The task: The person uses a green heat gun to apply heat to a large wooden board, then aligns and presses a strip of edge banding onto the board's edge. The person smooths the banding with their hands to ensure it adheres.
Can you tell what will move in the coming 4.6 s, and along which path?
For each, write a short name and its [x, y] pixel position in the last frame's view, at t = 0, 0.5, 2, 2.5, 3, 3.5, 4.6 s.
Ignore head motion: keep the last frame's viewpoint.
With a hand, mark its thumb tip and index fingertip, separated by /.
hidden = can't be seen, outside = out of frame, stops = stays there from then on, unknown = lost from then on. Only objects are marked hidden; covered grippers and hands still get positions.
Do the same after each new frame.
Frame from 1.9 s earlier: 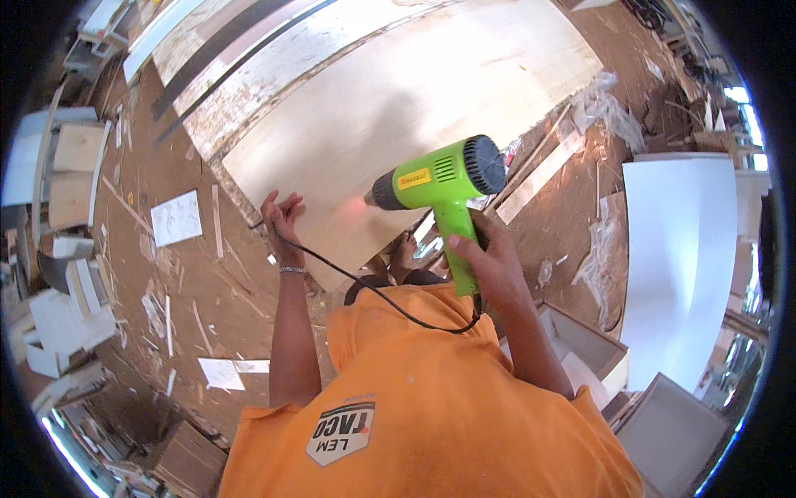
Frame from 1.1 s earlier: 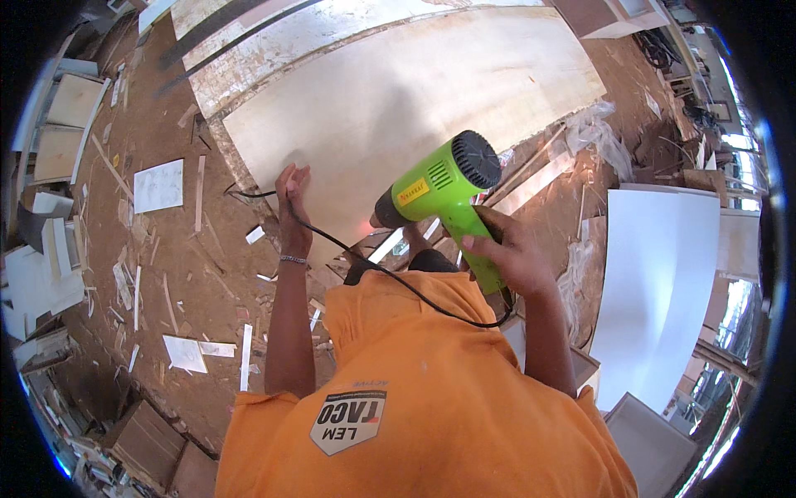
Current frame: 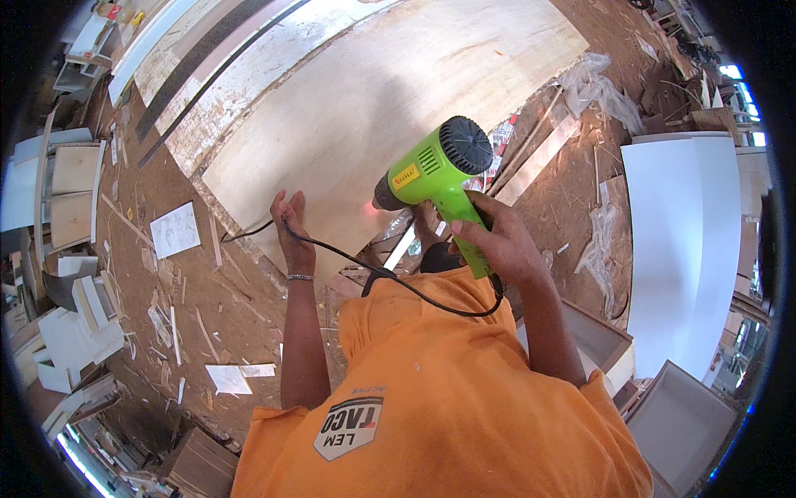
green heat gun: [438, 171] [430, 153] [452, 174] [488, 144] [490, 113] [458, 110] [484, 97]
left hand: [282, 208]/[285, 192] [289, 197]/[287, 187] [286, 192]/[286, 181] [320, 183]/[318, 170] [326, 175]/[324, 170] [328, 173]/[323, 170] [349, 182]/[348, 183]
right hand: [455, 225]/[457, 200] [445, 208]/[441, 188] [475, 222]/[472, 203] [508, 197]/[508, 176] [518, 154]/[507, 142] [489, 156]/[481, 139] [505, 147]/[498, 138]

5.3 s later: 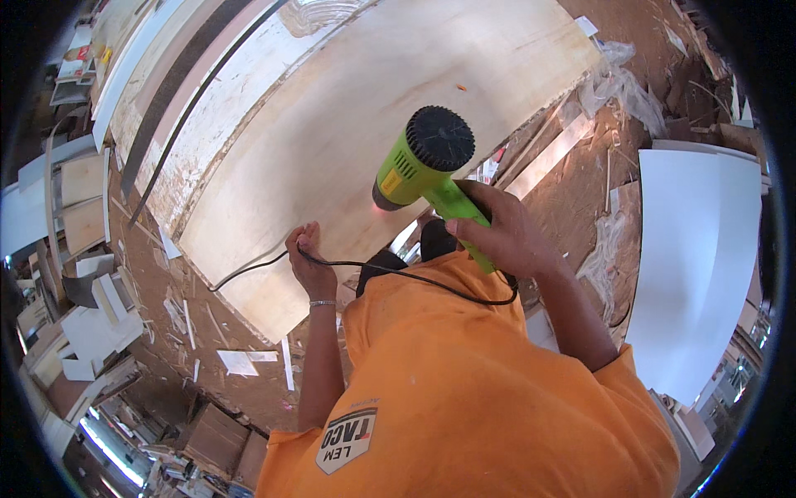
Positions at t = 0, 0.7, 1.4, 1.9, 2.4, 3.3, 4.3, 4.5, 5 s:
green heat gun: [424, 164] [519, 155] [611, 72] [637, 48] [637, 31] [632, 31] [626, 41] [616, 33] [610, 37]
left hand: [300, 236]/[303, 229] [307, 215]/[305, 208] [344, 179]/[341, 177] [412, 148]/[405, 142] [418, 125]/[409, 121] [422, 131]/[415, 127] [431, 159]/[417, 159] [430, 169]/[416, 172] [428, 182]/[411, 189]
right hand: [451, 224]/[454, 185] [521, 215]/[528, 196] [612, 101]/[607, 105] [636, 65]/[631, 70] [636, 42]/[631, 50] [631, 43]/[628, 52] [628, 60]/[624, 64] [621, 56]/[615, 60] [614, 62]/[610, 66]

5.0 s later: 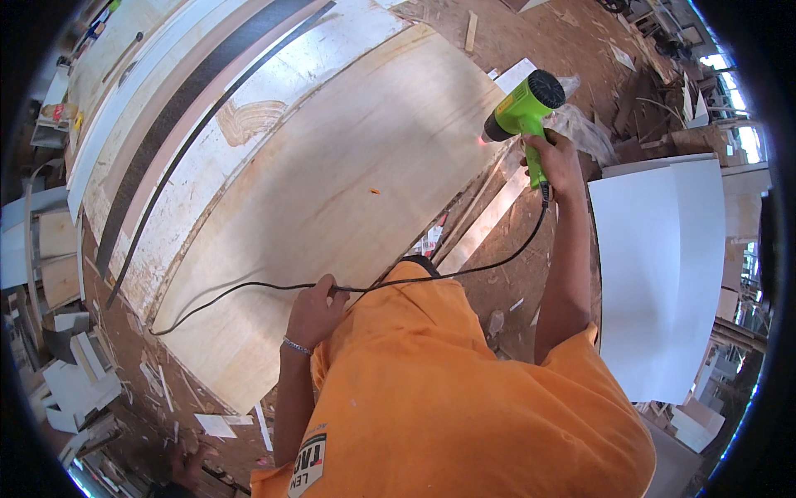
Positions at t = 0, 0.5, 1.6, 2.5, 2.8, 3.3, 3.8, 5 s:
green heat gun: [525, 108] [504, 115] [486, 149] [467, 165] [445, 167] [429, 167] [438, 200] [331, 254]
left hand: [346, 290]/[334, 296] [340, 292]/[325, 303] [327, 317]/[314, 326] [325, 315]/[311, 324] [318, 316]/[307, 323] [317, 321]/[309, 315] [322, 324]/[313, 320] [300, 350]/[287, 336]
right hand: [528, 138]/[527, 139] [512, 147]/[511, 144] [492, 186]/[495, 177] [478, 208]/[482, 194] [459, 212]/[461, 195] [443, 216]/[445, 196] [453, 241]/[460, 220] [359, 296]/[364, 270]

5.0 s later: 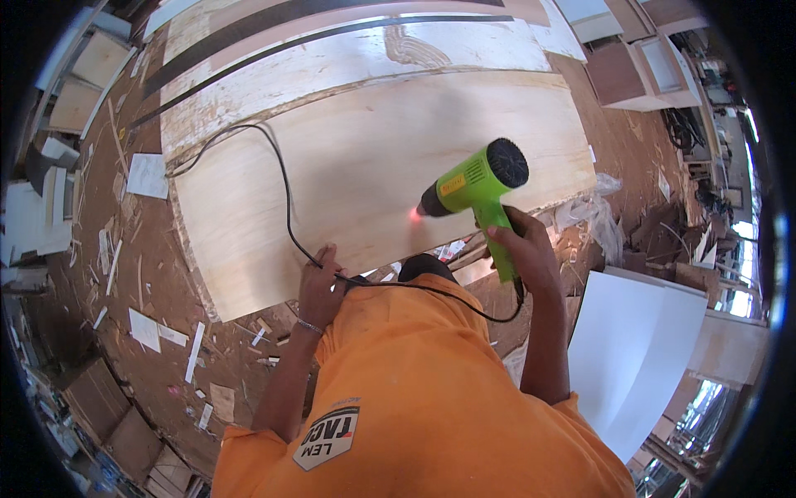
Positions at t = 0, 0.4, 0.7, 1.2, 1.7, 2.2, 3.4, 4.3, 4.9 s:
green heat gun: [476, 182] [455, 110] [423, 100] [416, 87] [393, 67] [290, 62] [145, 140] [202, 101] [274, 68]
left hand: [342, 272]/[336, 251] [258, 271]/[245, 259] [180, 305]/[167, 302] [189, 281]/[175, 270] [209, 256]/[196, 254] [213, 256]/[194, 252] [204, 247]/[192, 251] [193, 256]/[193, 258] [255, 236]/[246, 236]
right hand: [489, 226]/[488, 211] [449, 136]/[442, 131] [419, 125]/[413, 124] [411, 112]/[408, 113] [393, 94]/[397, 97] [300, 80]/[311, 84] [155, 157]/[172, 147] [217, 119]/[231, 114] [291, 92]/[299, 91]

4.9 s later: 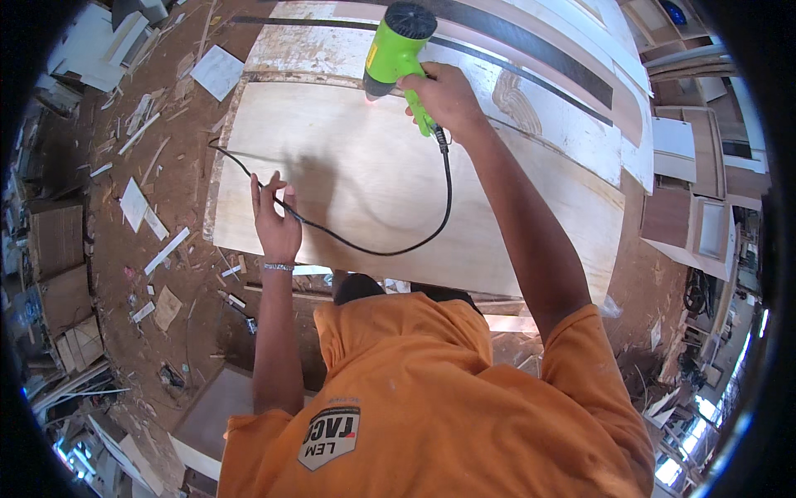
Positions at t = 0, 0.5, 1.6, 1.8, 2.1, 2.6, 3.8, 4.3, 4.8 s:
green heat gun: [398, 52] [438, 71] [538, 105] [550, 107] [561, 117] [584, 139] [643, 191] [655, 207] [659, 214]
left hand: [291, 189]/[282, 183] [325, 223]/[294, 210] [355, 184]/[346, 177] [374, 192]/[362, 184] [384, 189]/[371, 180] [385, 191]/[375, 181] [466, 209]/[468, 193] [470, 212]/[472, 199] [475, 209]/[477, 198]
right hand: [401, 83]/[406, 86] [444, 101]/[449, 105] [537, 137]/[534, 134] [548, 140]/[543, 137] [558, 148]/[553, 146] [581, 166]/[577, 163] [635, 204]/[630, 205] [648, 213]/[643, 214] [650, 216]/[646, 220]

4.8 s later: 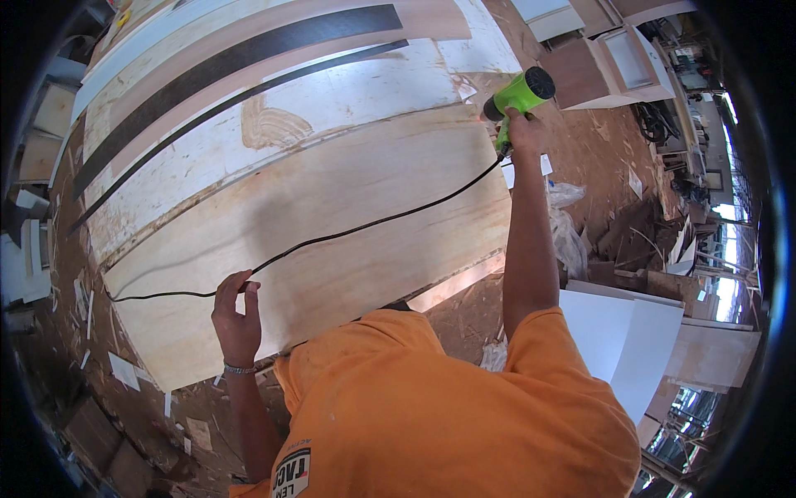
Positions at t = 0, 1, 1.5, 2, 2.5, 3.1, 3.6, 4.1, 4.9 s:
green heat gun: [519, 97] [514, 88] [502, 89] [487, 86] [468, 85] [432, 88] [388, 95] [321, 114] [205, 156]
left hand: [250, 286]/[247, 275] [250, 283]/[246, 272] [252, 281]/[248, 270] [252, 285]/[248, 273] [251, 285]/[246, 274] [248, 290]/[243, 279] [247, 299]/[241, 288] [255, 319]/[246, 306] [215, 333]/[209, 325]
right hand: [506, 108]/[508, 114] [507, 98]/[506, 104] [500, 103]/[499, 109] [486, 100]/[487, 107] [470, 104]/[470, 108] [437, 110]/[438, 111] [397, 119]/[401, 120] [337, 137]/[341, 135] [220, 178]/[234, 167]

